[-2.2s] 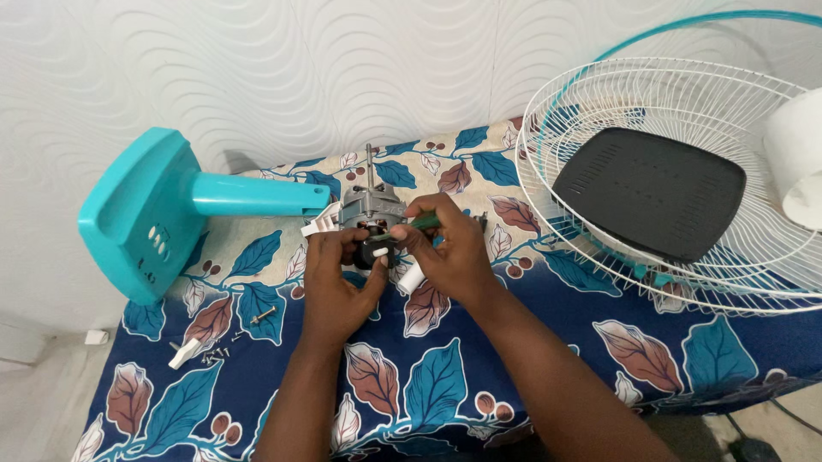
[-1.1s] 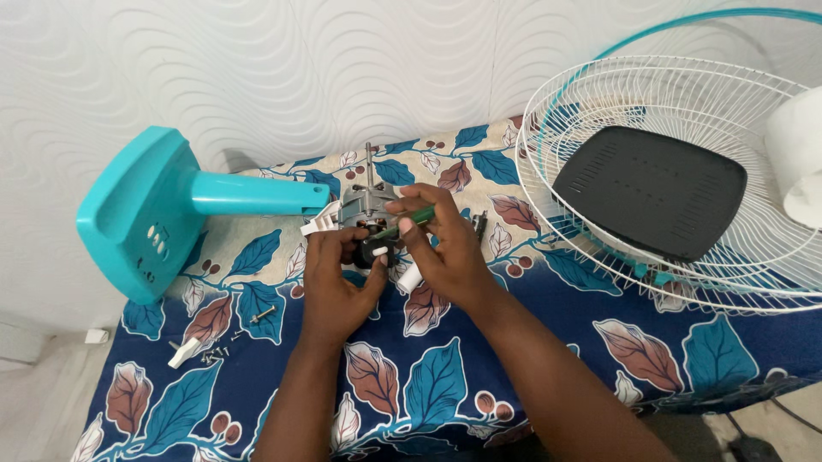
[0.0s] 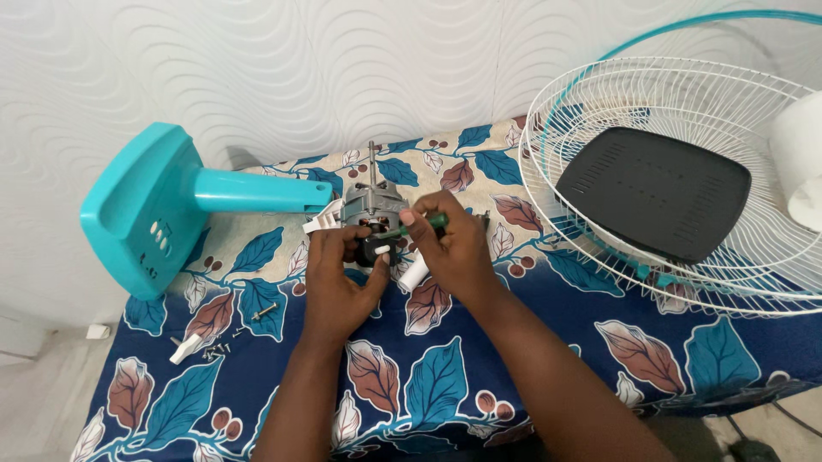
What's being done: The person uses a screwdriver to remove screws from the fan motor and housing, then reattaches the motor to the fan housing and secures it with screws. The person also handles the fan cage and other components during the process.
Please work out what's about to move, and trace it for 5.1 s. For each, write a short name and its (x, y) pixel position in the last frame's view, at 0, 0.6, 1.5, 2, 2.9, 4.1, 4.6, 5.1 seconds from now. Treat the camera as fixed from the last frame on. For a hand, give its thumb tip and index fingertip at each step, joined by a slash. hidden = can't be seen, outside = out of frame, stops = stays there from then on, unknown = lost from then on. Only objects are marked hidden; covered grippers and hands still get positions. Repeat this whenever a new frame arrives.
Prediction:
green screwdriver: (414, 227) (416, 231) (420, 233) (423, 228) (497, 197) (445, 236) (448, 234) (436, 243)
white plastic oscillation knob: hidden hidden hidden hidden (443, 251) hidden (440, 226) (401, 243)
left hand: (384, 258)/(363, 230) (384, 259)/(364, 229) (384, 259)/(361, 230) (388, 259)/(364, 230) (387, 260)/(380, 242) stops
right hand: (406, 218)/(414, 217) (405, 223)/(433, 242) (394, 227)/(407, 226) (396, 232)/(412, 239) (477, 171)/(470, 212) (440, 249)/(449, 230) (443, 241)/(454, 220) (415, 251)/(410, 231)

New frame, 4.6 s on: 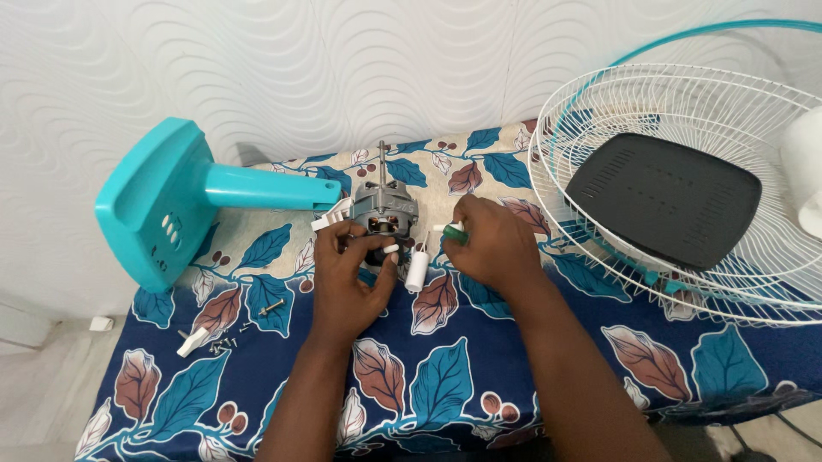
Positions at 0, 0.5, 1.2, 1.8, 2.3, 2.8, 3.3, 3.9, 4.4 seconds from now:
green screwdriver: (455, 235) (443, 244) stops
white plastic oscillation knob: (447, 227) (408, 243) stops
right hand: (450, 242)/(461, 222) (422, 251)/(418, 231) (403, 244)/(449, 260) (409, 255)/(411, 241) (405, 258)/(411, 230) (407, 242)/(434, 254) (413, 247)/(431, 248) stops

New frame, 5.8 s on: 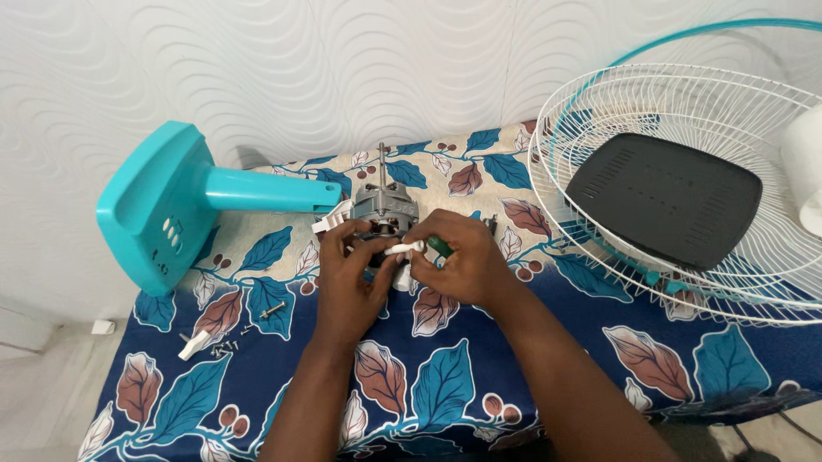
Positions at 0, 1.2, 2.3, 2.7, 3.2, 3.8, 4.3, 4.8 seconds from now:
right hand: (413, 258)/(411, 239) (404, 259)/(413, 233) (406, 257)/(400, 214) (397, 261)/(401, 217) (399, 256)/(402, 219) (398, 258)/(405, 224) (391, 253)/(404, 234) (395, 254)/(408, 247)

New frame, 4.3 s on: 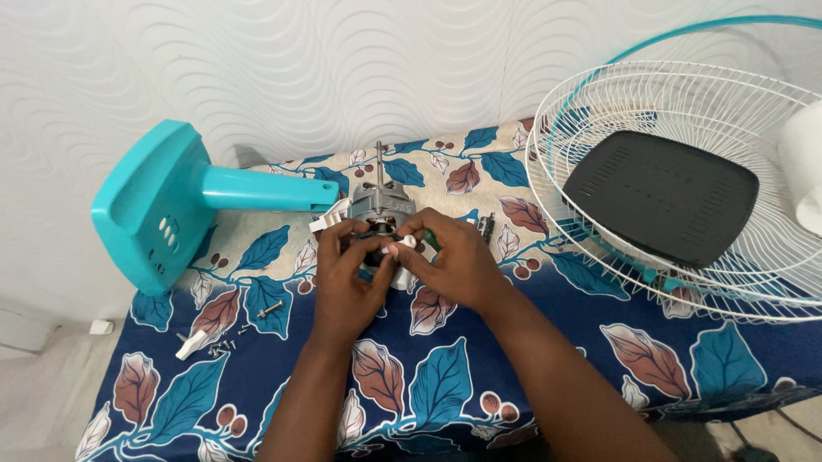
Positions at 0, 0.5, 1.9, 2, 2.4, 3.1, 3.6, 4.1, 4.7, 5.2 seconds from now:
white plastic oscillation knob: (405, 243) (405, 243) (406, 242) (406, 241) (409, 240) (410, 240) (411, 241) (406, 242) (416, 236) (419, 234)
left hand: (393, 257)/(386, 240) (395, 255)/(387, 240) (361, 247)/(365, 248) (359, 251)/(363, 248) (362, 256)/(367, 248) (367, 264)/(367, 257) (365, 260)/(366, 258) (362, 260)/(363, 259) (384, 273)/(370, 253) (386, 270)/(373, 251)
right hand: (389, 252)/(403, 233) (393, 253)/(406, 246) (396, 246)/(414, 241) (396, 247)/(416, 244) (397, 247)/(413, 241) (399, 243)/(417, 247) (399, 248)/(415, 242) (401, 253)/(409, 243) (397, 245)/(415, 239) (402, 241)/(422, 239)

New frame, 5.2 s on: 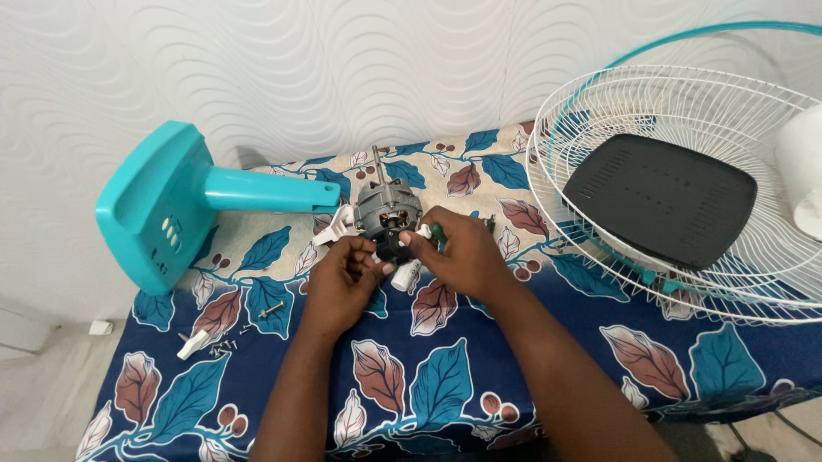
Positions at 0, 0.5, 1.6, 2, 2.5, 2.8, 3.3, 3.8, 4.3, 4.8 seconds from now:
green screwdriver: (437, 234) (437, 234) (436, 236) (436, 237) (436, 238) (433, 238) (440, 235) (441, 231) (443, 232) (425, 250)
white plastic oscillation knob: (421, 234) (419, 240) (417, 240) (420, 240) (419, 242) (422, 242) (403, 247) (403, 247) (403, 247) (396, 242)
left hand: (389, 269)/(375, 250) (386, 269)/(375, 250) (384, 266)/(373, 244) (388, 268)/(376, 242) (385, 267)/(374, 247) (380, 268)/(371, 255) (371, 265)/(361, 251) (402, 266)/(365, 238) (387, 255)/(367, 241) (398, 262)/(367, 240)
right hand: (405, 241)/(425, 238) (409, 248)/(416, 234) (407, 251)/(416, 238) (405, 248)/(417, 241) (402, 250)/(418, 243) (401, 244)/(428, 257) (410, 227)/(426, 247) (420, 218)/(422, 244) (420, 217)/(420, 241) (398, 253)/(390, 235)

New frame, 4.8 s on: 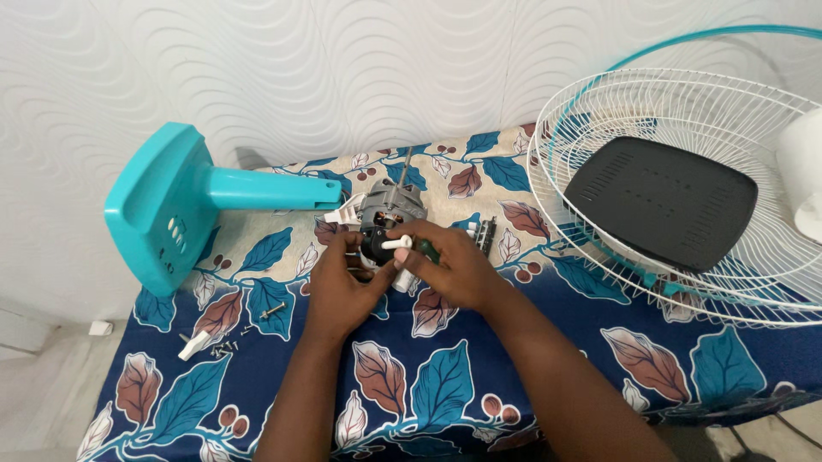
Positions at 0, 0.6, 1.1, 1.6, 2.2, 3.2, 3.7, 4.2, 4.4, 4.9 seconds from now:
green screwdriver: (426, 250) (418, 255) (421, 250) (456, 211) (427, 223) (428, 226) (428, 226) (428, 223) (428, 226) (423, 227)
right hand: (399, 254)/(391, 235) (386, 270)/(384, 229) (400, 252)/(400, 246) (444, 204)/(431, 210) (420, 216)/(427, 219) (414, 224)/(424, 220) (416, 219)/(427, 217) (413, 219)/(430, 221) (413, 222)/(428, 219) (407, 233)/(414, 223)

